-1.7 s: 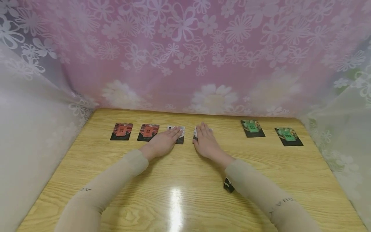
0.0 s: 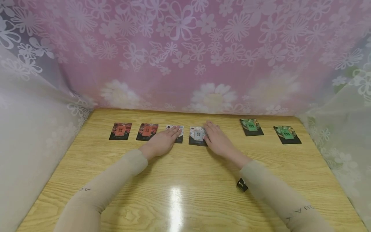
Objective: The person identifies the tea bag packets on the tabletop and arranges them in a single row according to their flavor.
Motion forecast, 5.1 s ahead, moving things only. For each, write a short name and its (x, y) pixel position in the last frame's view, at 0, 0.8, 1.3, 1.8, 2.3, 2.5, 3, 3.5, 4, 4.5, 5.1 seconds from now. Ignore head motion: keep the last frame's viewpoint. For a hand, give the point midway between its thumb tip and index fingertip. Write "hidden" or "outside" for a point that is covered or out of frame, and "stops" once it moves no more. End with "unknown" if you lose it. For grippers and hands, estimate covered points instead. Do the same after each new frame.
green and black tea packet: (252, 127) (251, 127) (250, 128) (248, 131) (241, 132) (238, 133) (231, 135) (225, 138) stops
right hand: (208, 130) (246, 124) (249, 126) (247, 128) (240, 131) (237, 132) (230, 134) (224, 136) (228, 133) (228, 138) (226, 139)

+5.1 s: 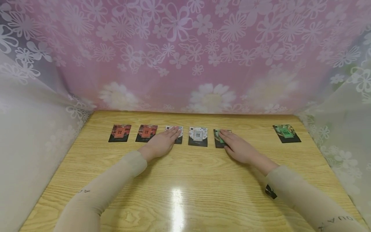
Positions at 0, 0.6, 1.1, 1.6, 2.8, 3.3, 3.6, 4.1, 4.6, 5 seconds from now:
green and black tea packet: (287, 133) (287, 133) (287, 133) (287, 133) (287, 133) (287, 134) (283, 135) (272, 135) (261, 136) (255, 138)
right hand: (225, 139) (225, 138) (240, 134) (266, 131) (287, 133) (285, 134) (281, 134) unknown

